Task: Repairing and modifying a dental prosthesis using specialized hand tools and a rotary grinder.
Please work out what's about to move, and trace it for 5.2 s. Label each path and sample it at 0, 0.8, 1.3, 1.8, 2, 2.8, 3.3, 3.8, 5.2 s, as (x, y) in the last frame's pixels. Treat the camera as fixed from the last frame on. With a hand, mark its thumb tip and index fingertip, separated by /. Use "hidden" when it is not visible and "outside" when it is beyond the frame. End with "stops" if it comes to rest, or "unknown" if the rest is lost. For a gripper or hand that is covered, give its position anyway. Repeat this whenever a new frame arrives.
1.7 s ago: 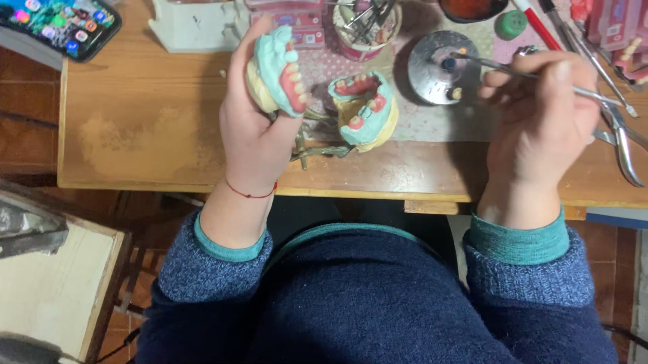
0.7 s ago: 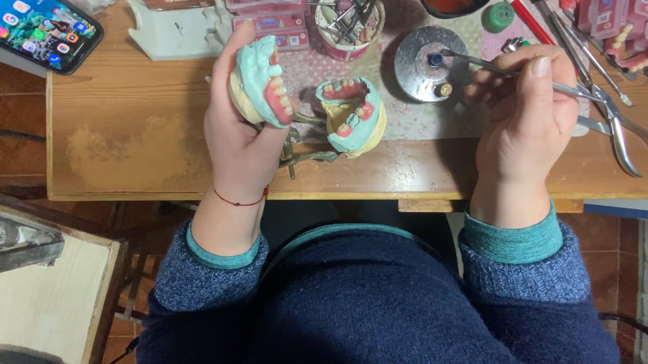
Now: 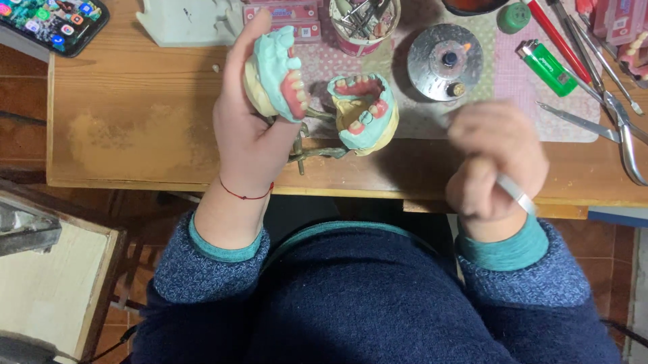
dental casts with dentures on a hinged articulator: (280, 81) (283, 82) (282, 83) (279, 81) (281, 81) (283, 82) (276, 79) (275, 70) (328, 59)
double-ended metal wax spatula: (498, 179) (427, 172) (424, 178) (434, 176) (440, 169) (444, 167) (572, 47) (551, 77) (490, 77)
left hand: (304, 97)/(264, 32) (306, 95)/(266, 34) (306, 98)/(269, 36) (305, 97)/(266, 31) (306, 98)/(267, 35) (307, 99)/(269, 35) (299, 91)/(261, 29) (298, 80)/(255, 15) (292, 66)/(305, 3)
right hand: (479, 150)/(465, 133) (407, 185)/(411, 155) (407, 185)/(406, 164) (418, 179)/(418, 160) (424, 174)/(423, 155) (431, 168)/(428, 150) (581, 38)/(557, 37) (568, 84)/(546, 50) (497, 89)/(495, 90)

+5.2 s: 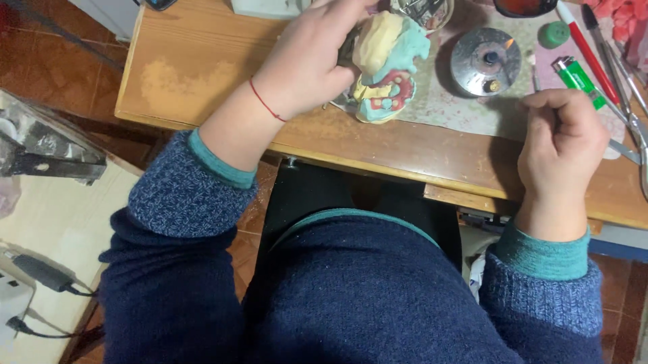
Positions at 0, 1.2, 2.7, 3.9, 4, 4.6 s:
dental casts with dentures on a hinged articulator: (385, 59) (345, 41) stops
double-ended metal wax spatula: (537, 97) (550, 99) (566, 101) (486, 158) (479, 159) (475, 158)
left hand: (349, 62)/(374, 5) (355, 47)/(329, 0) (359, 50)/(332, 1) (362, 52)/outside stops
right hand: (541, 109)/(540, 109) (562, 90)/(532, 92) (569, 95)/(541, 96) (494, 156)/(476, 138) (474, 159)/(462, 141) (466, 157)/(456, 140)

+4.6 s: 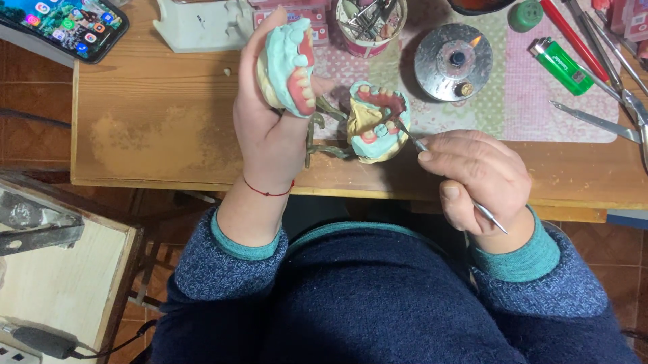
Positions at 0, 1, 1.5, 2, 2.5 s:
right hand: (443, 177)/(431, 157) (441, 173)/(428, 159) (449, 170)/(433, 156) (460, 174)/(441, 162) (453, 179)/(436, 166)

